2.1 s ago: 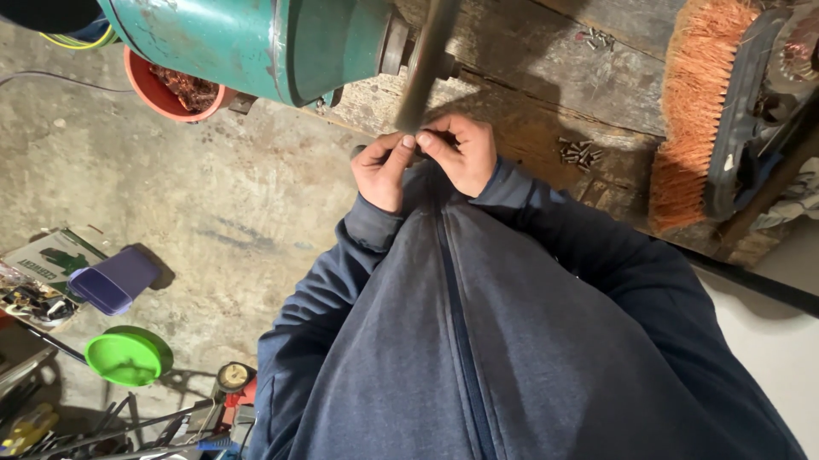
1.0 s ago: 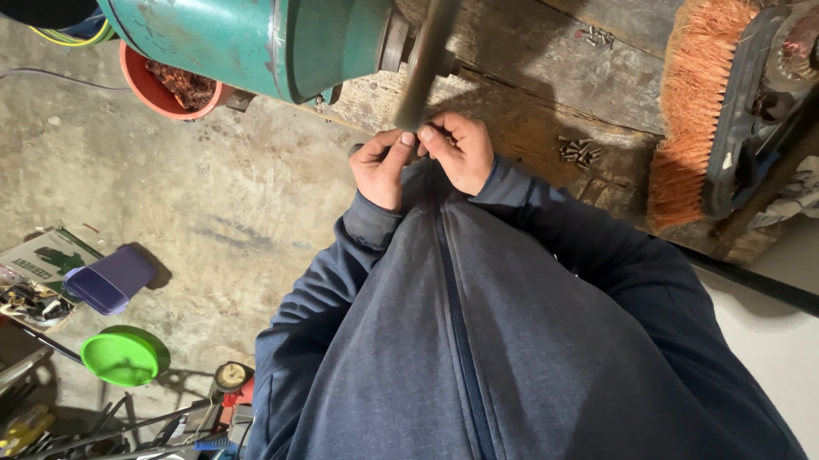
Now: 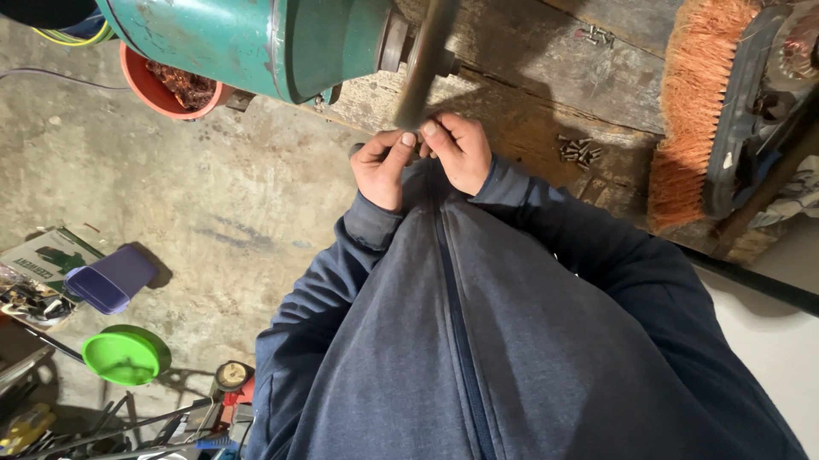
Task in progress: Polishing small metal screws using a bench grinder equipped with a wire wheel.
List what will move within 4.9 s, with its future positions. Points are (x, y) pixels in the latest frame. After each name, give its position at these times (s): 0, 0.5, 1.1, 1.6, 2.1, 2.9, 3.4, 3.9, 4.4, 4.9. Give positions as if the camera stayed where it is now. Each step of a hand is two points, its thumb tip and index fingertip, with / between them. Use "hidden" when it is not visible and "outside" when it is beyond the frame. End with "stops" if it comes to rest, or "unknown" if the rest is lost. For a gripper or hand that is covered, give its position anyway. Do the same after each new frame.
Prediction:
left hand: (407, 139)/(412, 138) (407, 138)/(413, 138) (407, 138)/(414, 136) (401, 144)/(407, 137) (398, 141)/(398, 132) (396, 131)/(399, 137) (397, 130)/(399, 136) (402, 151)/(404, 153) (393, 129)/(396, 140) (407, 150)/(409, 153)
right hand: (426, 124)/(420, 136) (427, 123)/(421, 138) (427, 117)/(424, 140) (418, 135)/(412, 146) (410, 141)/(408, 142) (410, 137)/(406, 136) (411, 136)/(407, 134) (413, 158)/(419, 154) (411, 135)/(406, 136) (422, 154)/(425, 150)

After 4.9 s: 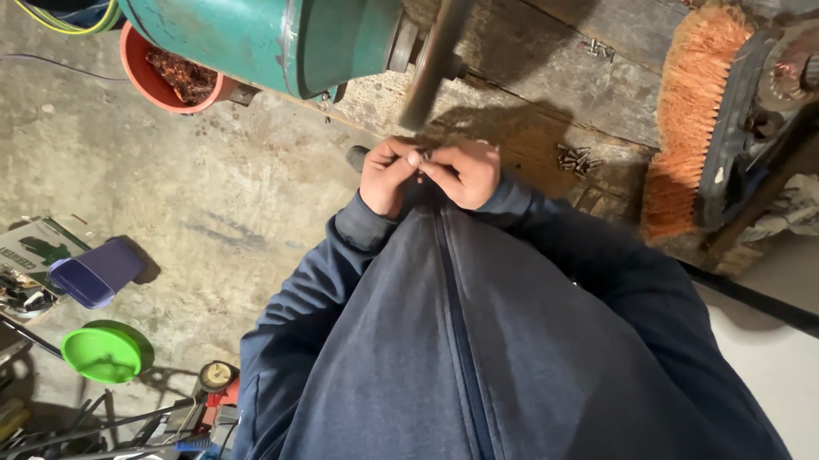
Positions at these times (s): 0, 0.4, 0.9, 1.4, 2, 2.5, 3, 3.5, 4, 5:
small metal screw: (425, 156) (490, 162) hidden hidden hidden hidden hidden hidden hidden hidden
small metal screw: hidden hidden hidden hidden (589, 51) (450, 149) (423, 143) (424, 138) stops
left hand: (411, 155)/(413, 158) (448, 177)/(451, 174) (477, 184)/(480, 184) (484, 181)/(486, 180) (475, 177)/(477, 174) (436, 157)/(441, 147) (413, 150)/(420, 139) (413, 143)/(417, 142) stops
right hand: (426, 159)/(429, 156) (503, 166)/(512, 158) (613, 144)/(610, 139) (606, 95)/(608, 79) (588, 61)/(594, 50) (455, 153)/(459, 136) (431, 145)/(433, 137) (432, 137)/(434, 129) stops

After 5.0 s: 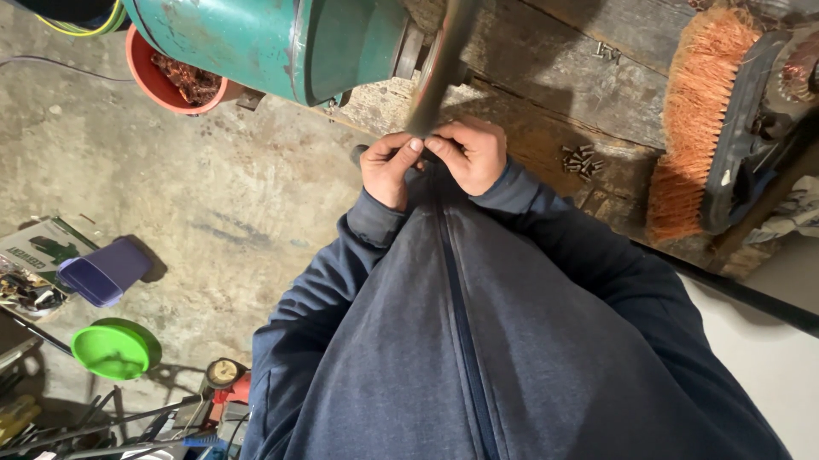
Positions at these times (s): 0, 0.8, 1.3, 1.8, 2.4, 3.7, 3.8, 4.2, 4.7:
right hand: (429, 138)/(431, 132) (432, 133)/(431, 147) (435, 130)/(431, 148) (435, 129)/(429, 147) (436, 124)/(434, 145) (424, 146)/(426, 151) (426, 144)/(421, 146) (428, 142)/(429, 152) (423, 145)/(423, 146)

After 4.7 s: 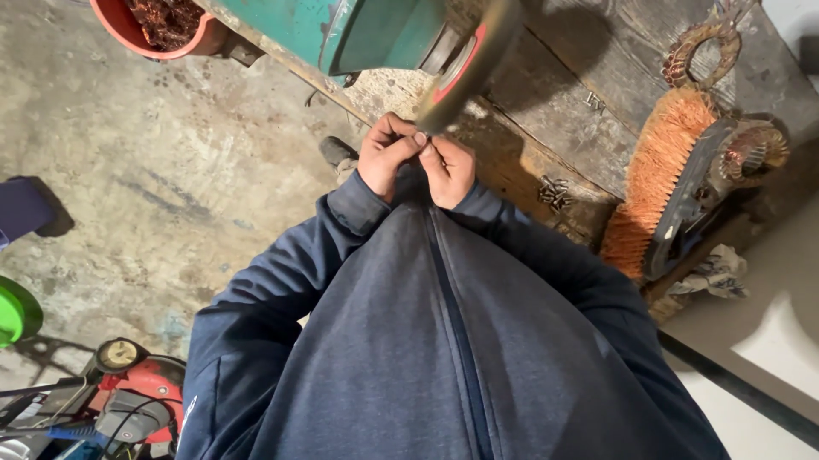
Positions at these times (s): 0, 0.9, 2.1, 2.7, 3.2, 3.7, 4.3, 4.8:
small metal screw: (429, 137) (429, 139) (438, 132) (437, 128) (442, 137) (461, 179) (552, 178) (585, 183)
left hand: (417, 138)/(412, 137) (419, 139)/(416, 137) (431, 136)/(425, 138) (430, 133)/(423, 135) (434, 142)/(428, 142) (451, 187)/(454, 177) (468, 198)/(471, 182) (480, 196)/(483, 186)
right hand: (424, 144)/(421, 146) (425, 147)/(423, 148) (436, 148)/(432, 157) (432, 145)/(424, 141) (439, 151)/(436, 152) (465, 186)/(467, 181) (552, 181)/(559, 177) (594, 187)/(596, 183)

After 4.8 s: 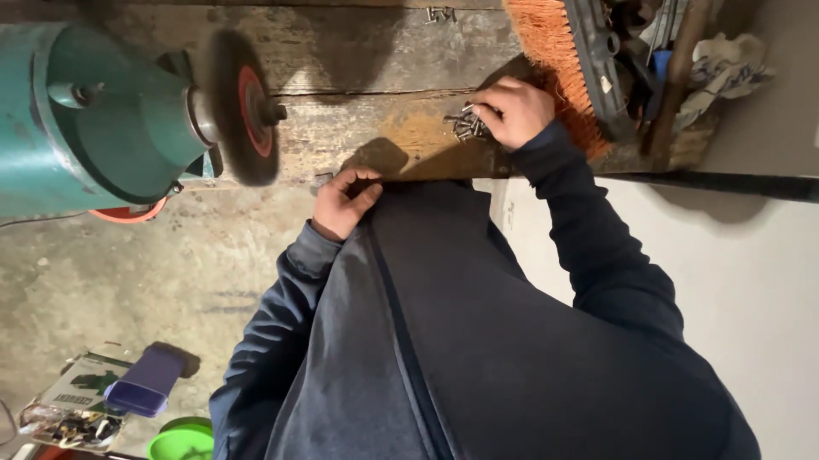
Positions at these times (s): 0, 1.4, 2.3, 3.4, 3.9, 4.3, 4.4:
right hand: (477, 106)/(479, 99) (442, 84)/(445, 74) (405, 51)/(400, 33) (403, 59)/(399, 48) (381, 149)/(382, 144) (440, 29)/(436, 15) (432, 31)/(430, 16)

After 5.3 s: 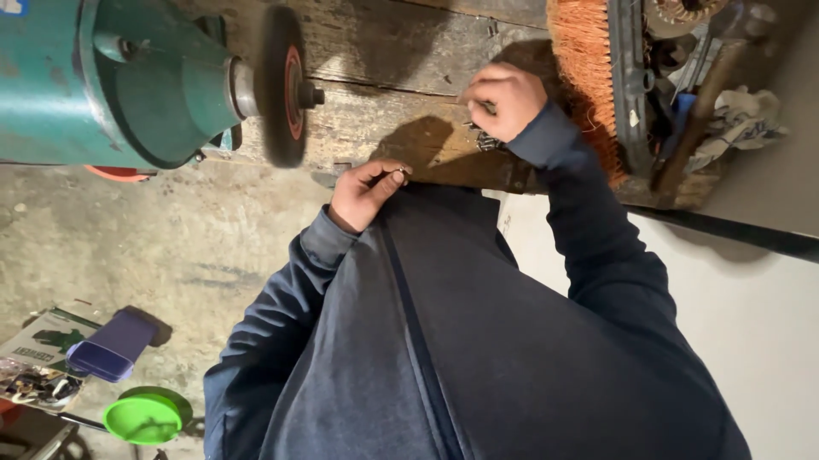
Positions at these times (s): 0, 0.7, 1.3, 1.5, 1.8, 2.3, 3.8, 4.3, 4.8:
small metal screw: (404, 172) (387, 182) (225, 315) (152, 384) (34, 408) hidden hidden hidden hidden
small metal screw: (461, 102) hidden hidden hidden (2, 418) outside hidden hidden hidden
left hand: (401, 177)/(406, 170) (388, 192)/(391, 186) (222, 317)/(232, 311) (151, 388)/(165, 379) (32, 413)/(49, 405) outside outside unknown
right hand: (471, 104)/(466, 97) (428, 101)/(440, 95) (201, 340)/(207, 325) (126, 413)/(125, 401) (6, 427)/(12, 418) outside outside outside outside

